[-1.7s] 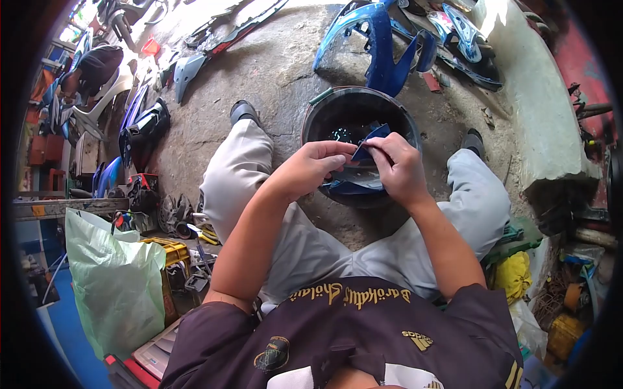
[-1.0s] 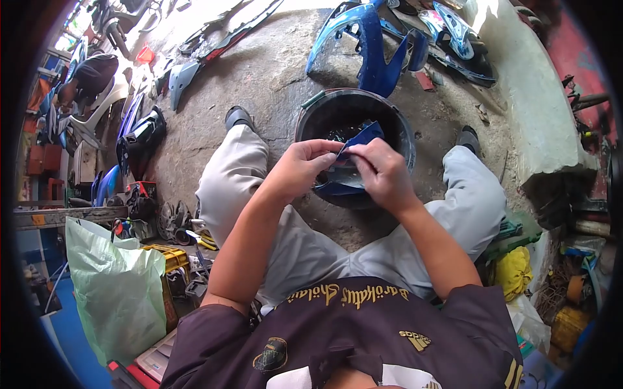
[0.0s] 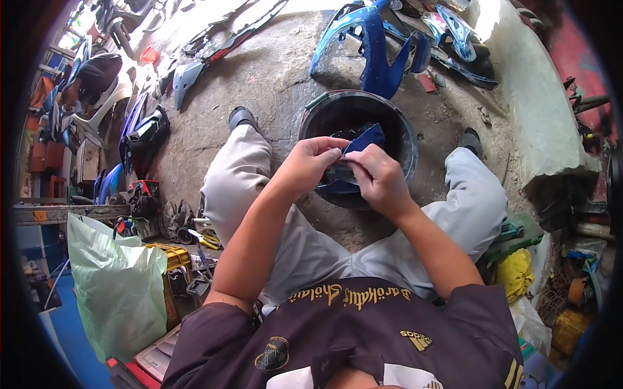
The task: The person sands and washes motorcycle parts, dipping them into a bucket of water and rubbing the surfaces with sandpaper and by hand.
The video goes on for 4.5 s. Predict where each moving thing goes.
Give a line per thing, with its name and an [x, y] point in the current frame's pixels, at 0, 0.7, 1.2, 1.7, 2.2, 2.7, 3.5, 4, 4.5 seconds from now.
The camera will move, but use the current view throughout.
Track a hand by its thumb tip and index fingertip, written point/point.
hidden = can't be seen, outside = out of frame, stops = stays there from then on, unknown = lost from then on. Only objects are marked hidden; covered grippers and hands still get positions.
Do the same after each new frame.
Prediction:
small dark blue motorcycle fairing panel: [356, 152] [356, 156] [351, 158] [354, 160] [346, 174] [350, 174] [385, 154] [371, 147] [372, 144]
left hand: [342, 150]/[351, 144] [341, 142]/[350, 147] [343, 133]/[352, 147] [351, 143]/[355, 150] [349, 145]/[349, 145] [337, 151]/[342, 149] [340, 163]/[344, 161] [342, 179]/[346, 166] [346, 168]/[347, 167]
right hand: [354, 162]/[349, 157] [362, 153]/[360, 147] [363, 153]/[361, 146] [363, 155]/[366, 150] [356, 151]/[360, 150] [365, 153]/[369, 154] [355, 158]/[357, 156] [362, 153]/[363, 149] [362, 156]/[362, 150]

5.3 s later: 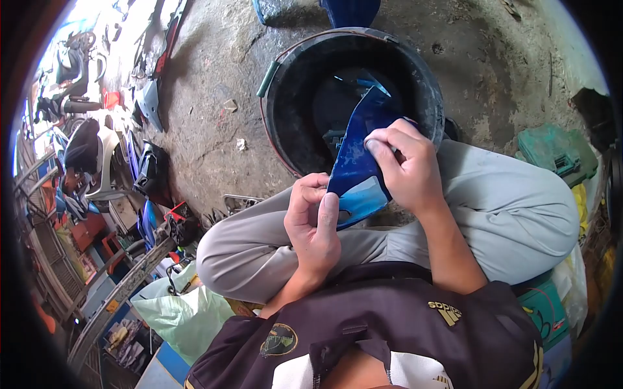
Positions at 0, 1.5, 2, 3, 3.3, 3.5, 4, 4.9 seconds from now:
small piece of sandpaper: [396, 154] [395, 152] [400, 158] [410, 162] [402, 162] [400, 159] [394, 159] [385, 136]
left hand: [329, 195]/[331, 199] [329, 192]/[327, 195] [358, 227]/[319, 178] [336, 207]/[348, 154] [321, 206]/[327, 148] [335, 211]/[351, 155] [353, 192]/[350, 159] [357, 187]/[350, 166]
right hand: [375, 142]/[372, 139] [372, 146]/[373, 146] [383, 149]/[384, 149] [389, 164]/[386, 154] [391, 157]/[386, 147] [391, 156]/[386, 152] [387, 156]/[382, 149] [380, 131]/[377, 126]

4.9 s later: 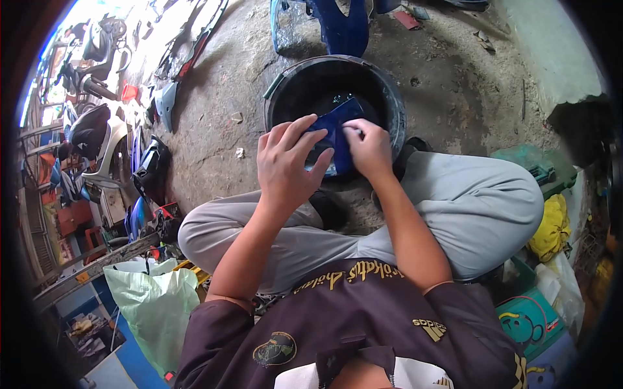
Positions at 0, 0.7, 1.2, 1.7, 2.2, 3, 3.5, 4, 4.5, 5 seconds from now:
small dark blue motorcycle fairing panel: [338, 134] [339, 134] [337, 131] [321, 121] [311, 111] [313, 112] [313, 110] [313, 109] [313, 109] [328, 123]
small piece of sandpaper: [355, 132] [365, 133] [366, 135] [358, 133] [356, 133] [355, 135] [357, 131] [343, 140] [337, 140] [359, 137]
left hand: [325, 152]/[321, 133] [327, 155]/[325, 135] [321, 148]/[319, 130] [295, 125]/[290, 108] [273, 106]/[269, 91] [274, 106]/[269, 92] [271, 101]/[266, 90] [272, 101]/[267, 90] [274, 103]/[269, 91] [306, 125]/[301, 110]
right hand: [351, 126]/[350, 125] [356, 127]/[357, 127] [357, 129]/[358, 127] [353, 130]/[352, 128] [350, 128]/[350, 125] [350, 129]/[348, 122] [354, 127]/[352, 122] [339, 138]/[338, 130] [335, 136]/[331, 128] [351, 129]/[348, 124]

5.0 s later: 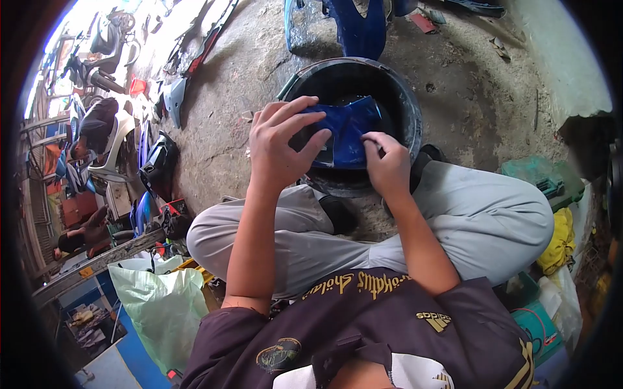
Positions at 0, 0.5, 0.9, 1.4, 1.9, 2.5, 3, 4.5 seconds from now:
small dark blue motorcycle fairing panel: [346, 131] [341, 139] [345, 139] [343, 139] [342, 140] [348, 140] [346, 139] [344, 152]
small piece of sandpaper: [376, 147] [369, 149] [375, 148] [372, 149] [370, 150] [373, 159] [370, 147] [377, 156]
left hand: [325, 134]/[320, 118] [320, 139]/[314, 125] [326, 137]/[317, 125] [324, 132]/[316, 126] [319, 132]/[315, 125] [326, 134]/[319, 128] [325, 133]/[317, 126] [326, 142]/[315, 134]
right hand: [369, 138]/[365, 133] [358, 143]/[355, 137] [360, 144]/[358, 137] [358, 148]/[356, 142] [363, 149]/[361, 145] [376, 163]/[377, 163] [369, 147]/[368, 144] [376, 156]/[374, 152]

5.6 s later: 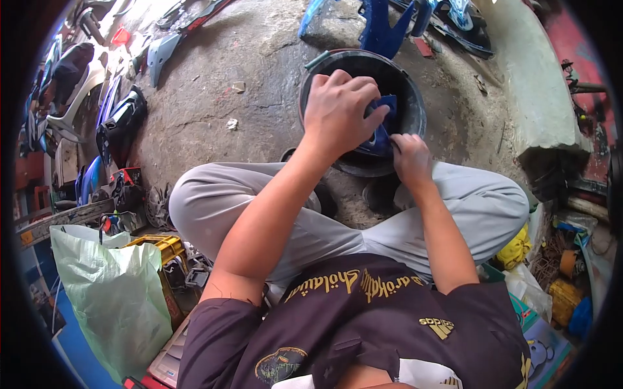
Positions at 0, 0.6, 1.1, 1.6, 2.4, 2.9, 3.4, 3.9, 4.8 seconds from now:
small piece of sandpaper: [393, 142] [393, 139] [393, 136] [396, 129] [396, 126] [397, 127] [397, 128] [394, 127] [392, 124]
right hand: [395, 144]/[392, 140] [393, 136]/[393, 137] [388, 135]/[389, 133] [388, 127]/[387, 125] [390, 120]/[388, 119] [390, 122]/[388, 121] [388, 122]/[386, 121] [390, 124]/[387, 123] [388, 118]/[385, 116]

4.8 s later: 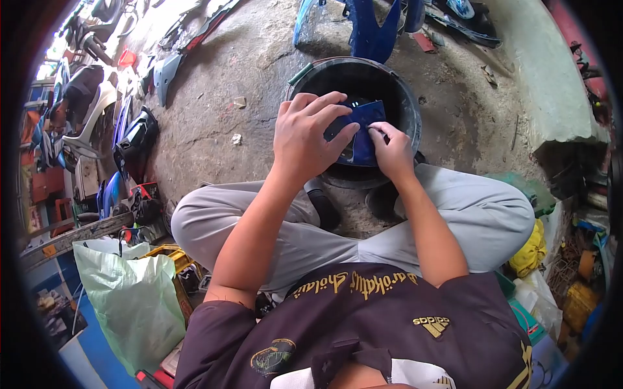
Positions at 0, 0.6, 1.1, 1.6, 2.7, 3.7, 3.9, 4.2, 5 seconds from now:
left hand: [353, 128]/[345, 113] [355, 130]/[346, 114] [353, 129]/[344, 114] [353, 130]/[349, 109] [295, 119]/[334, 85] [321, 110]/[315, 71] [314, 112]/[318, 73] [297, 109]/[319, 73] [300, 109]/[324, 79]

